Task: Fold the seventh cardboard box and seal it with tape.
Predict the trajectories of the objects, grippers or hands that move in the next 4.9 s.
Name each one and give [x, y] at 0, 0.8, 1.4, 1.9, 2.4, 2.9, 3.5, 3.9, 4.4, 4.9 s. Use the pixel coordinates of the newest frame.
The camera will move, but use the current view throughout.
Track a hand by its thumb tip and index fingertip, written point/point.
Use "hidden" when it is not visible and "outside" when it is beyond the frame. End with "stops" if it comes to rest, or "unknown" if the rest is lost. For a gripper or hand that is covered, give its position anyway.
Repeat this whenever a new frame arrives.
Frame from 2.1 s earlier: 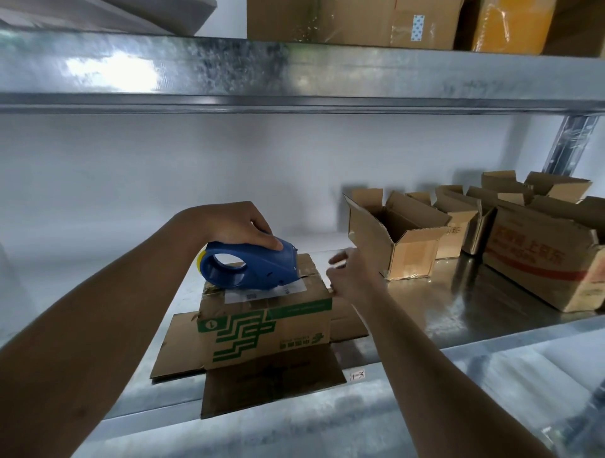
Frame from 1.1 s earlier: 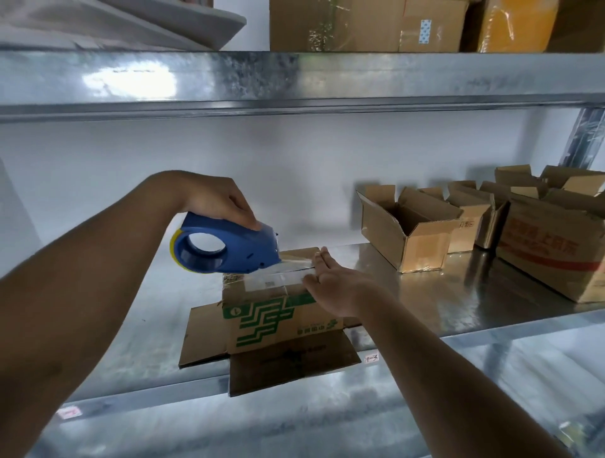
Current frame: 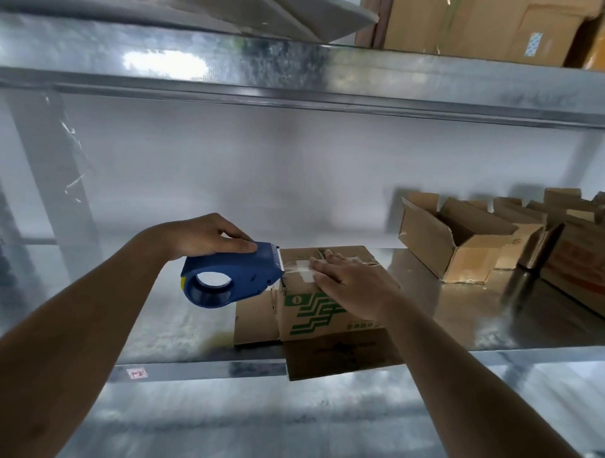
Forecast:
blue tape dispenser with yellow roll: [232, 274] [221, 299] [221, 297] [201, 275] [179, 266] [198, 274] [202, 262] [189, 262] [192, 271] [204, 276]
small cardboard box with green print: [326, 297] [332, 294] [332, 291] [318, 296] [279, 286] [285, 284] stops
left hand: [256, 244]/[257, 247] [245, 268]/[243, 270] [255, 273]/[246, 266] [210, 271]/[218, 249] [171, 270]/[178, 234] [187, 276]/[200, 238] [202, 257]/[222, 227] [191, 256]/[214, 226] [194, 267]/[214, 241] [209, 271]/[229, 250]
right hand: [312, 271]/[308, 255] [275, 263]/[300, 276] [284, 285]/[312, 259] [274, 281]/[277, 272] [302, 299]/[255, 277] [248, 264]/[246, 256] [346, 259]/[335, 256] [367, 262]/[358, 261] [340, 276]/[344, 277] [333, 271]/[336, 280]

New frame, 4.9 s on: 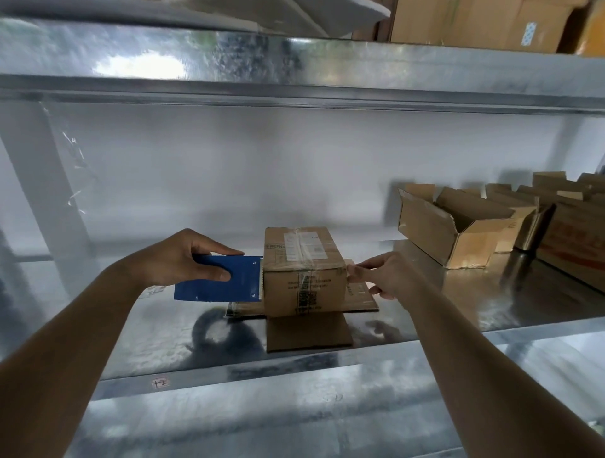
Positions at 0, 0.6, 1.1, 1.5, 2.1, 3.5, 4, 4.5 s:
blue tape dispenser with yellow roll: [219, 280] [224, 279] [225, 279] [206, 284] [219, 286] [213, 278] [200, 272] [207, 259]
left hand: [225, 274]/[241, 252] [227, 273]/[243, 251] [228, 273]/[244, 251] [209, 277]/[224, 253] [230, 274]/[237, 256] [212, 263]/[214, 246] [204, 264]/[207, 239] [205, 252]/[208, 227]
right hand: [345, 265]/[350, 274] [346, 272]/[349, 277] [299, 258]/[292, 241] [290, 271]/[287, 256] [260, 268]/[287, 252] [270, 268]/[285, 259] [292, 278]/[287, 264] [287, 275]/[293, 239]

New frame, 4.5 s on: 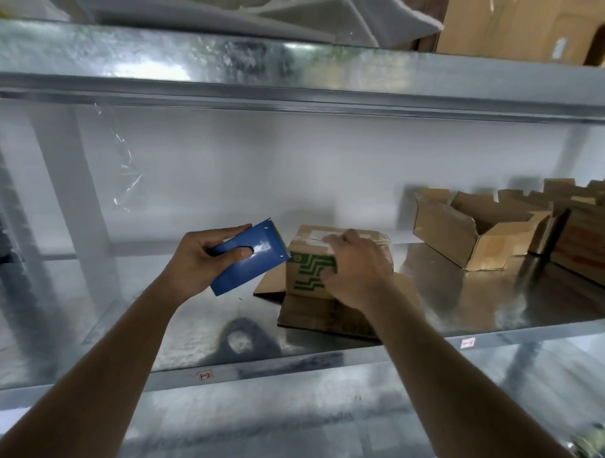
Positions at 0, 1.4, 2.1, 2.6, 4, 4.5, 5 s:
blue tape dispenser with yellow roll: [248, 257] [260, 276] [318, 291] [316, 291] [289, 288] [280, 290] [275, 290]
small cardboard box with green print: [337, 271] [331, 282] [358, 284] stops
left hand: [246, 250]/[249, 226] [256, 269]/[257, 244] [310, 290]/[315, 253] [313, 284]/[319, 250] [302, 278]/[301, 249] [285, 284]/[294, 259] [278, 284]/[286, 258]
right hand: [323, 273]/[326, 239] [358, 287]/[336, 269] [360, 257]/[352, 254] [351, 268]/[349, 264] [413, 268]/[412, 267] [393, 274]/[392, 271] [382, 257]/[373, 245]

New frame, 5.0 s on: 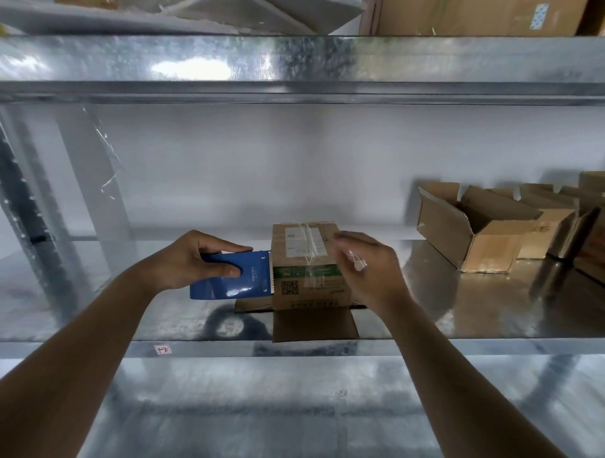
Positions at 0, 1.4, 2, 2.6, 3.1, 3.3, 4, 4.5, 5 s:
blue tape dispenser with yellow roll: [232, 277] [221, 284] [226, 284] [227, 282] [235, 267] [241, 264] [209, 270] [186, 279] [186, 279]
left hand: [233, 270]/[247, 246] [225, 277]/[239, 254] [224, 279]/[236, 257] [233, 269]/[238, 254] [243, 270]/[236, 265] [237, 260]/[237, 257] [206, 266]/[205, 249] [240, 258]/[242, 239] [278, 251]/[286, 246]
right hand: [339, 250]/[333, 237] [285, 258]/[295, 237] [273, 268]/[273, 255] [258, 263]/[274, 261] [257, 260]/[267, 248] [260, 262]/[268, 240] [265, 264]/[276, 254] [279, 251]/[274, 241] [322, 262]/[330, 242]

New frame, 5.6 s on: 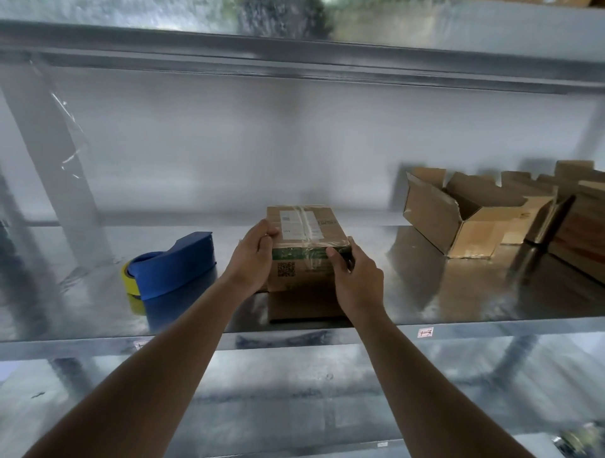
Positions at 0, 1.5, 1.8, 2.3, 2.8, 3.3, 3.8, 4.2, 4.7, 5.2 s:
small cardboard box with green print: [306, 255] [307, 255] [306, 254] [323, 260] [308, 267] [311, 260] [318, 259] [326, 259] [327, 261] [313, 256]
left hand: [269, 234]/[283, 236] [271, 240]/[284, 232] [272, 238]/[285, 233] [297, 243]/[311, 245] [284, 227]/[284, 232] [275, 226]/[280, 225] [269, 238]/[272, 239] [275, 243]/[271, 229] [268, 242]/[288, 224] [237, 254]/[272, 235]
right hand: [329, 246]/[340, 238] [350, 251]/[345, 248] [354, 244]/[348, 250] [296, 247]/[326, 246] [300, 256]/[321, 253] [325, 254]/[331, 238] [309, 268]/[311, 231] [276, 249]/[288, 246] [275, 256]/[277, 242] [273, 256]/[280, 250]

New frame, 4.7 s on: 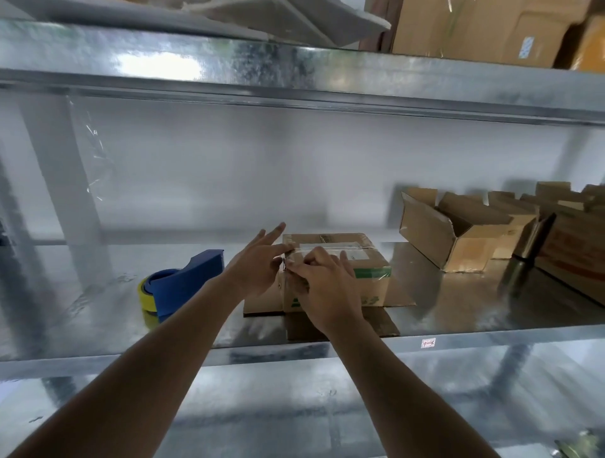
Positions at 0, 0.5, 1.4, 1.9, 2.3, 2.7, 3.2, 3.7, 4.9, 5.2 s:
small cardboard box with green print: [335, 277] [321, 272] [321, 274] [321, 277] [321, 274] [324, 274] [332, 260] [342, 232] [333, 257] [330, 256]
left hand: [277, 259]/[296, 242] [248, 271]/[281, 252] [282, 264]/[285, 247] [279, 264]/[284, 263] [277, 260]/[284, 241] [288, 269]/[297, 249] [282, 271]/[281, 244] [302, 242]/[316, 260] [310, 246]/[287, 241] [318, 261]/[283, 265]
right hand: [288, 272]/[289, 260] [285, 273]/[292, 266] [317, 269]/[310, 254] [321, 269]/[314, 255] [328, 273]/[331, 242] [329, 294]/[341, 255] [349, 266]/[360, 237] [367, 247]/[392, 238] [355, 243]/[353, 211] [347, 263]/[355, 262]

